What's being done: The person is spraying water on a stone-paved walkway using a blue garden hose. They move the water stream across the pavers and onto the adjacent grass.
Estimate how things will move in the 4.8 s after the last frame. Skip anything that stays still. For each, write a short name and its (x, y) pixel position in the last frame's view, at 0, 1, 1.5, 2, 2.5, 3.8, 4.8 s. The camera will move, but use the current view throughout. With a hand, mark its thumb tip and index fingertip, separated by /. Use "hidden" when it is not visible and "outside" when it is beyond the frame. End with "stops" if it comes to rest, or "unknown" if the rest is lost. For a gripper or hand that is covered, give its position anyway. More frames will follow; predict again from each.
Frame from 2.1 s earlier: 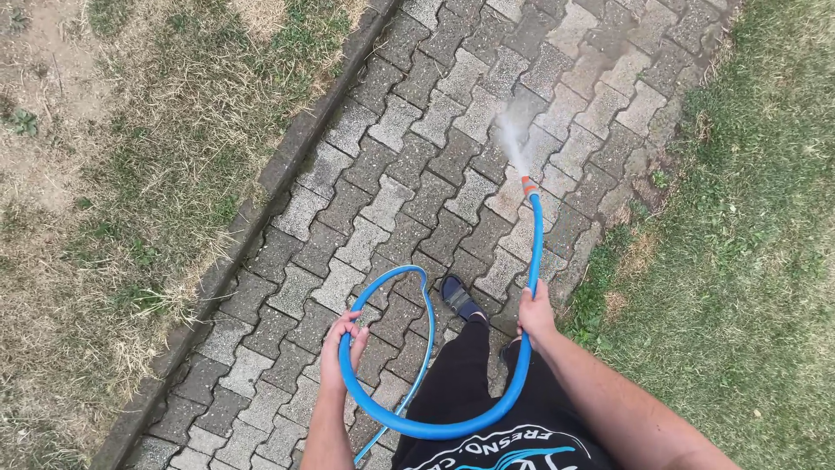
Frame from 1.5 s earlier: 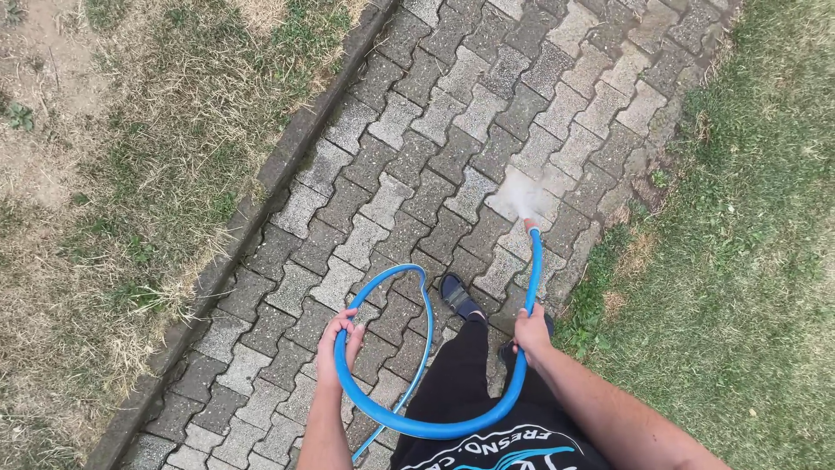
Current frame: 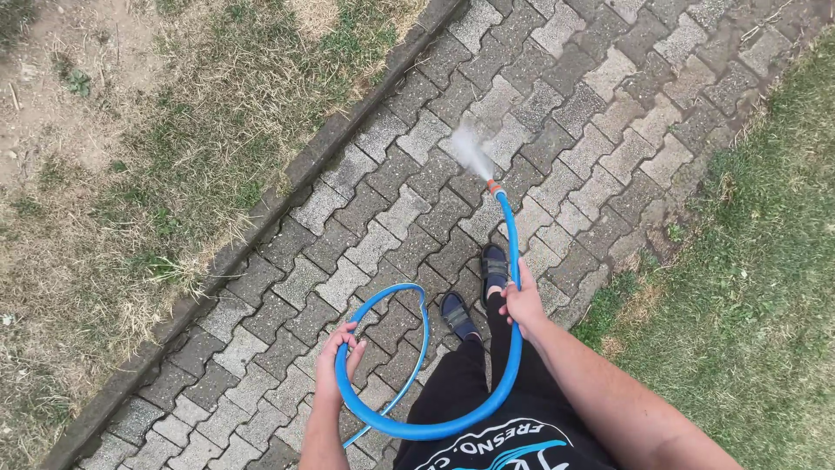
blue garden hose with orange nozzle: (496, 399) (475, 285) (445, 285) (430, 279) (418, 260) (390, 232) (420, 243)
left hand: (364, 344)/(356, 349) (472, 303)/(453, 322) (437, 310)/(428, 342) (411, 296)/(391, 329) (394, 268)/(375, 295) (377, 246)/(353, 277) (409, 260)/(402, 288)
right hand: (511, 285)/(525, 260) (468, 209)/(470, 182) (428, 216)/(422, 192) (426, 219)/(421, 196) (429, 203)/(430, 178) (397, 174)/(400, 147) (421, 186)/(427, 177)

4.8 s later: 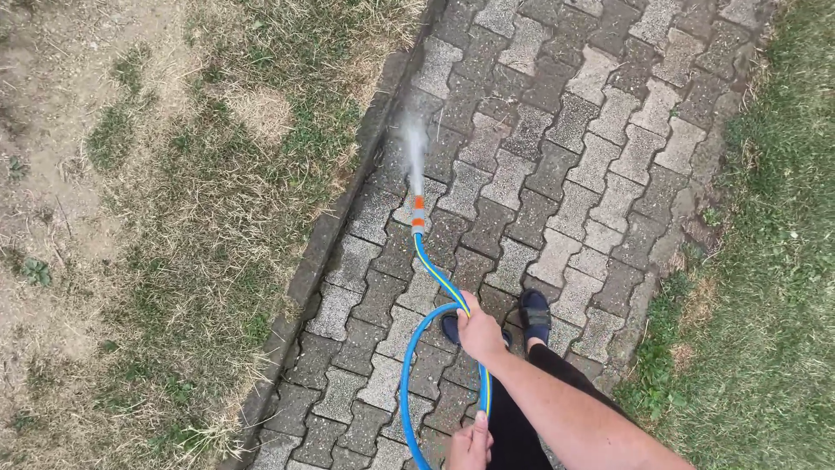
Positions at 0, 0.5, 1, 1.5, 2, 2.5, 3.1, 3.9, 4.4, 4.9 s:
blue garden hose with orange nozzle: (485, 386) (499, 379) (527, 395) (544, 384) (572, 371) (583, 363) (560, 349) (537, 313) (526, 301) (522, 303)
left hand: (482, 414)/(486, 454) (499, 402)/(504, 438) (528, 425)/(518, 444) (508, 425)/(505, 427) (534, 403)/(529, 401) (548, 404)/(544, 400) (533, 392)/(531, 394) (519, 352)/(503, 357) (505, 337)/(493, 347) (498, 337)/(486, 348)
right hand: (462, 312)/(462, 294) (478, 304)/(477, 283) (506, 310)/(506, 290) (541, 290)/(540, 271) (576, 270)/(575, 254) (575, 259)/(572, 242) (537, 245)/(535, 228) (530, 216)/(530, 198) (526, 207)/(529, 190) (527, 209)/(530, 193)

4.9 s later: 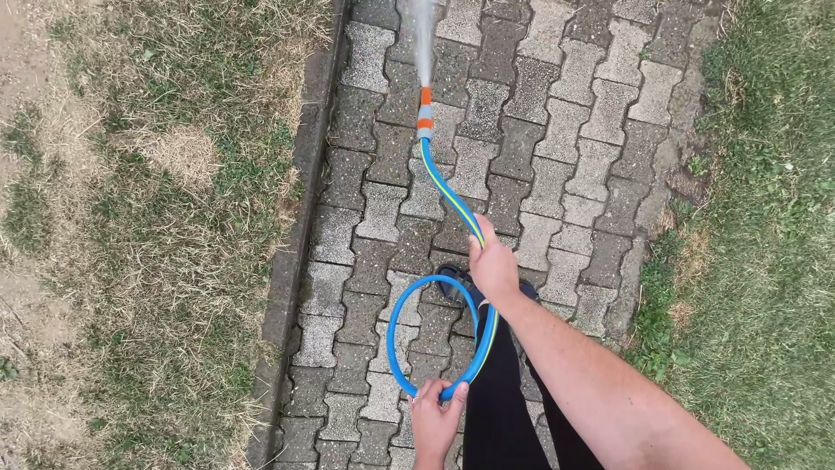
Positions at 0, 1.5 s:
blue garden hose with orange nozzle: (484, 345) (516, 345)
left hand: (465, 385)/(456, 395) (489, 392)/(474, 396)
right hand: (474, 238)/(476, 217) (516, 242)/(517, 224)

